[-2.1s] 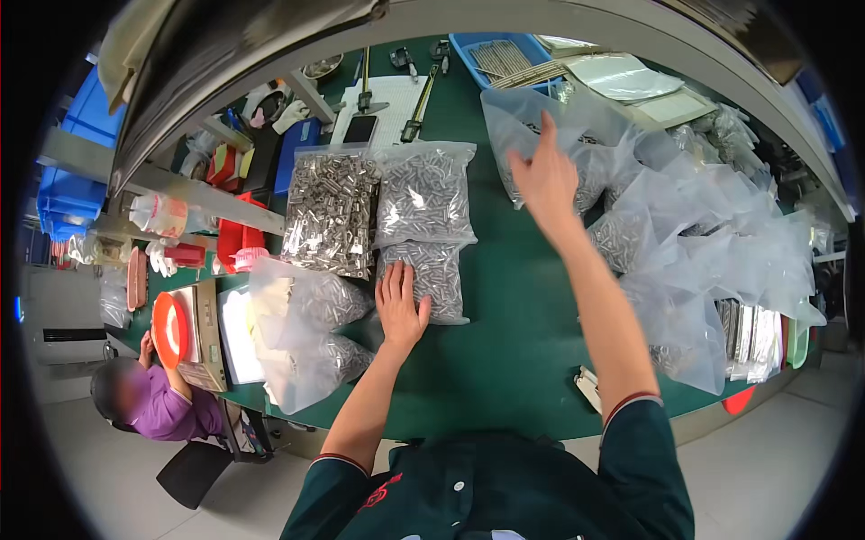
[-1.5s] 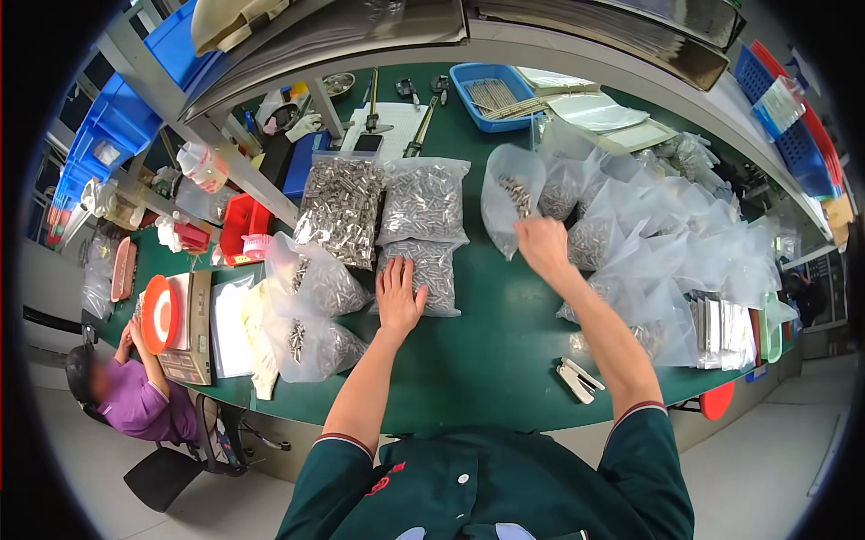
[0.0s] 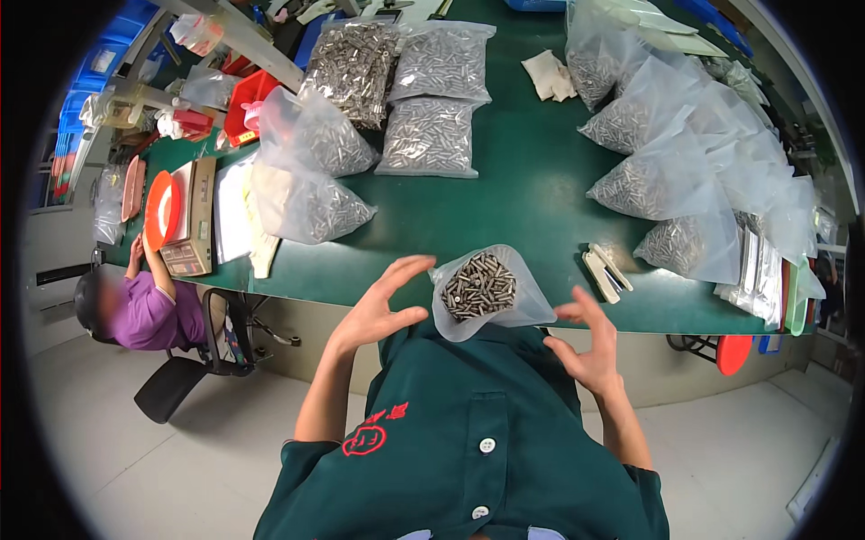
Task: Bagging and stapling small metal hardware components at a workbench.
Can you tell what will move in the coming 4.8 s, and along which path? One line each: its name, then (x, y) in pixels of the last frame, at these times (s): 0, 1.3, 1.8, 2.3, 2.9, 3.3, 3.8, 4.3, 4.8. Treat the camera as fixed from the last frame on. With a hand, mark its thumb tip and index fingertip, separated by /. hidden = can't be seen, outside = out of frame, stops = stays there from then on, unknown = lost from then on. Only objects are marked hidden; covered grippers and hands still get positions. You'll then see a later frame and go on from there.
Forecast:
left hand: (428, 314)/(431, 267) (444, 296)/(449, 290) (405, 315)/(409, 316) (418, 279)/(423, 285) (428, 247)/(430, 264) (430, 247)/(431, 264) (428, 243)/(430, 256) (439, 254)/(445, 249) (428, 259)/(441, 247)
right hand: (540, 341)/(553, 299) (524, 312)/(531, 303) (544, 338)/(550, 332) (543, 308)/(542, 308) (531, 264)/(528, 280) (527, 265)/(524, 277) (528, 259)/(524, 273) (536, 268)/(537, 265) (535, 275)/(534, 265)

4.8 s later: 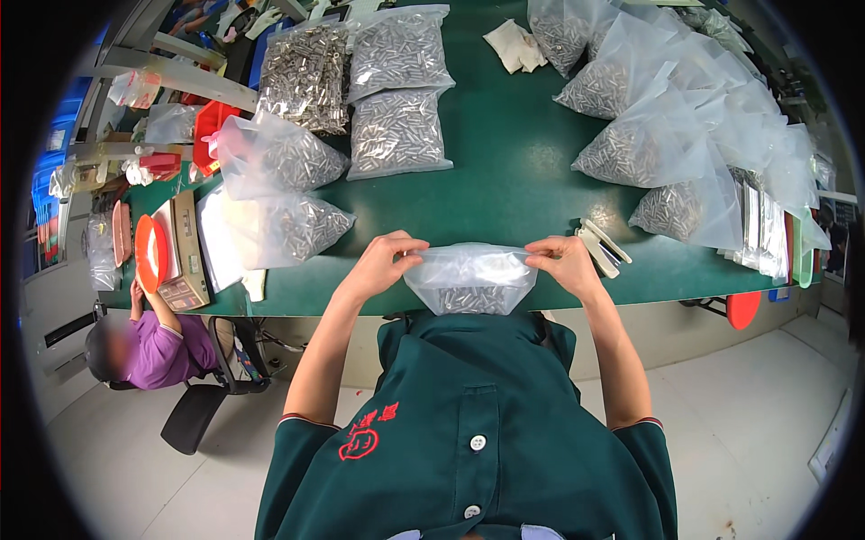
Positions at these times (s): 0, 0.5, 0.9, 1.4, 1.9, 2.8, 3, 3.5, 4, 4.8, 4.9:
left hand: (414, 261)/(424, 247) (405, 256)/(411, 246) (402, 262)/(407, 252) (418, 258)/(421, 259) (450, 258)/(448, 255) (474, 280)/(458, 278) (472, 280)/(458, 278) (425, 274)/(413, 275) (419, 274)/(414, 279) (471, 272)/(461, 271) (471, 269)/(462, 269)
right hand: (525, 262)/(523, 251) (529, 262)/(530, 251) (533, 265)/(536, 258) (518, 258)/(518, 260) (531, 260)/(530, 262) (531, 283)/(526, 279) (537, 283)/(531, 274) (532, 275)/(533, 272) (529, 270)/(530, 275) (516, 271)/(521, 273) (514, 271)/(520, 273)

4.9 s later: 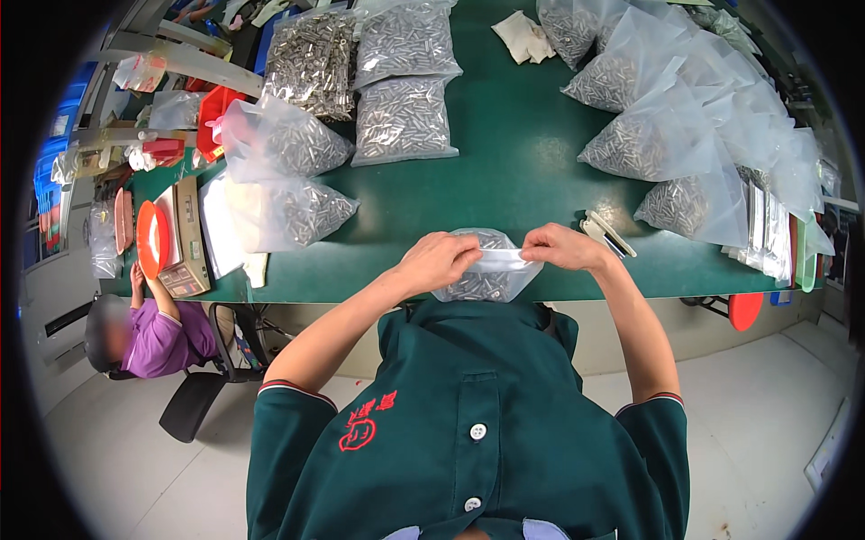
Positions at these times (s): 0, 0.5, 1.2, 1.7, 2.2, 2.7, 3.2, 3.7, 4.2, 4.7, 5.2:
cream stapler: (607, 232) (607, 232) (614, 218) (563, 236) (558, 231) (553, 228) (548, 222) (538, 222) (519, 223) (518, 224) (499, 220)
left hand: (475, 257)/(467, 257) (493, 257)/(486, 256) (496, 257)/(493, 256) (499, 257)/(498, 255) (501, 259)/(501, 257) (502, 258)/(503, 256) (503, 258)/(504, 256) (499, 259)/(499, 254) (487, 258)/(491, 225) (476, 257)/(477, 236) (448, 258)/(447, 254)
right hand: (519, 260)/(524, 264) (528, 256)/(533, 255) (594, 231)/(604, 212) (549, 235)/(541, 230) (547, 224)/(542, 227) (545, 215)/(541, 223) (539, 202)/(537, 213) (524, 203)/(527, 212) (508, 201)/(509, 209) (507, 199)/(509, 209) (486, 198)/(491, 207)

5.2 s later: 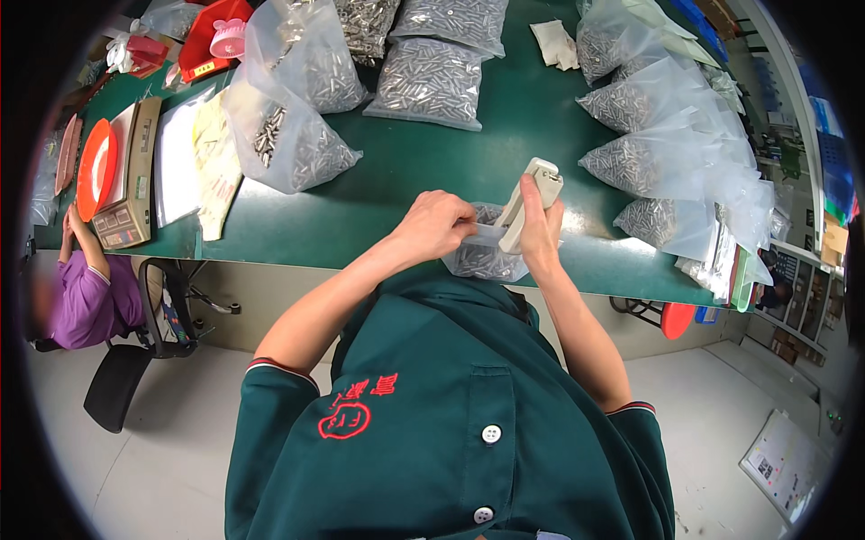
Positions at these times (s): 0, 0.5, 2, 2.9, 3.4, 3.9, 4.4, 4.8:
cream stapler: (530, 202) (503, 195) (507, 199) (504, 193) (502, 194) (504, 193) (486, 191) (461, 186)
left hand: (468, 230)/(464, 226) (469, 227)/(464, 212) (447, 229)/(442, 225) (447, 228)/(443, 225) (487, 255)/(464, 217) (466, 246)/(454, 217) (431, 226)/(426, 224) (430, 223)/(423, 223)
right hand: (519, 179)/(514, 188) (497, 171)/(493, 181) (510, 175)/(493, 191) (499, 173)/(492, 185) (499, 173)/(492, 186) (499, 172)/(492, 186) (488, 167)/(481, 181) (467, 157)/(459, 175)

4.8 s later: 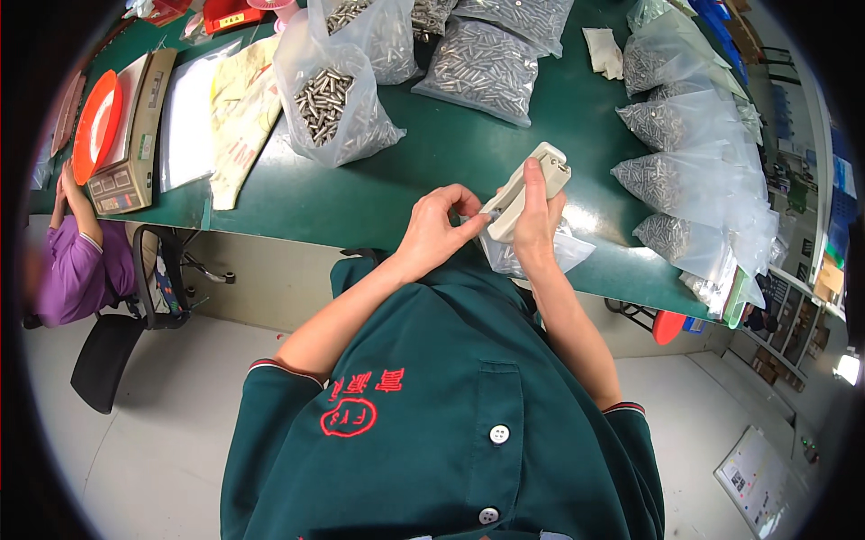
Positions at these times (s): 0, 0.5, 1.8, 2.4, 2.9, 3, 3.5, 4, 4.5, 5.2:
clear plastic bag of metal pins: (523, 246) (526, 245) (523, 247) (524, 244) (520, 227) (515, 194) (507, 161) (514, 192) (489, 59) (484, 63)
cream stapler: (527, 190) (523, 188) (530, 185) (610, 237) (619, 248) stops
left hand: (477, 218)/(469, 217) (498, 247)/(479, 218) (501, 252)/(485, 210) (485, 224)/(484, 226) (478, 184)/(479, 193) (480, 142)/(479, 158) (513, 148)/(458, 158) (496, 173)/(462, 191) (476, 62)/(449, 46) (495, 54)/(483, 15)
right hand: (530, 160)/(514, 174) (526, 159)/(510, 175) (541, 155)/(520, 166) (594, 239)/(619, 237) (569, 230)/(571, 229) (569, 188)/(566, 192) (524, 158)/(524, 162) (538, 184)/(546, 189) (491, 77)/(531, 65) (532, 58)/(515, 68)

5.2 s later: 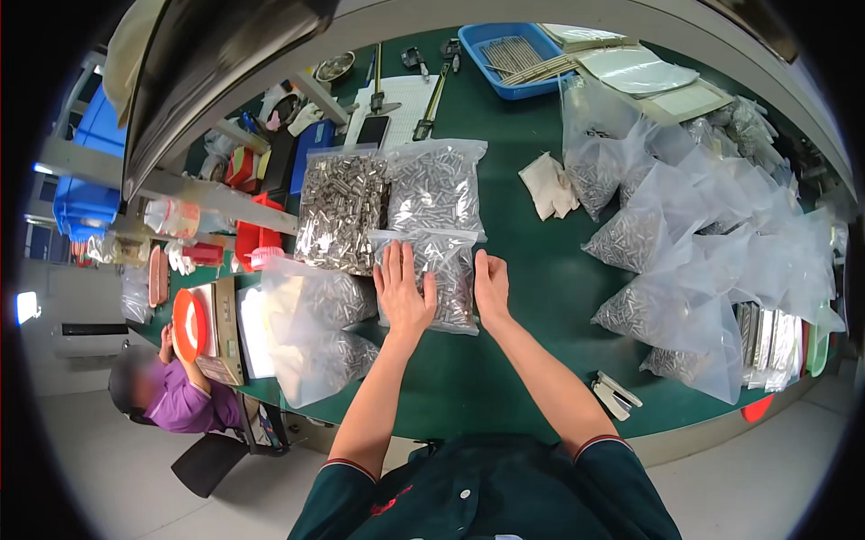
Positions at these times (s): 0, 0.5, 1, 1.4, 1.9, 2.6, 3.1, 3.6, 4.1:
white cloth glove: (549, 186) (549, 186) (549, 186) (549, 186) (549, 186) (551, 179) (474, 101) stops
clear plastic bag of metal pins: (596, 159) (596, 159) (596, 159) (596, 159) (596, 159) (596, 159) (596, 159) (601, 143) (569, 171)
left hand: (425, 275)/(400, 245) (430, 251)/(410, 227) (434, 301)/(413, 273) (430, 292)/(414, 265) (432, 297)/(409, 270) (524, 336)/(524, 309) stops
right hand: (468, 252)/(470, 258) (466, 226)/(468, 235) (438, 288)/(469, 262) (440, 272)/(464, 258) (487, 261)/(513, 227) (544, 196)/(551, 179) (503, 140)/(506, 106) (571, 165)/(583, 163) (559, 210)/(568, 216)

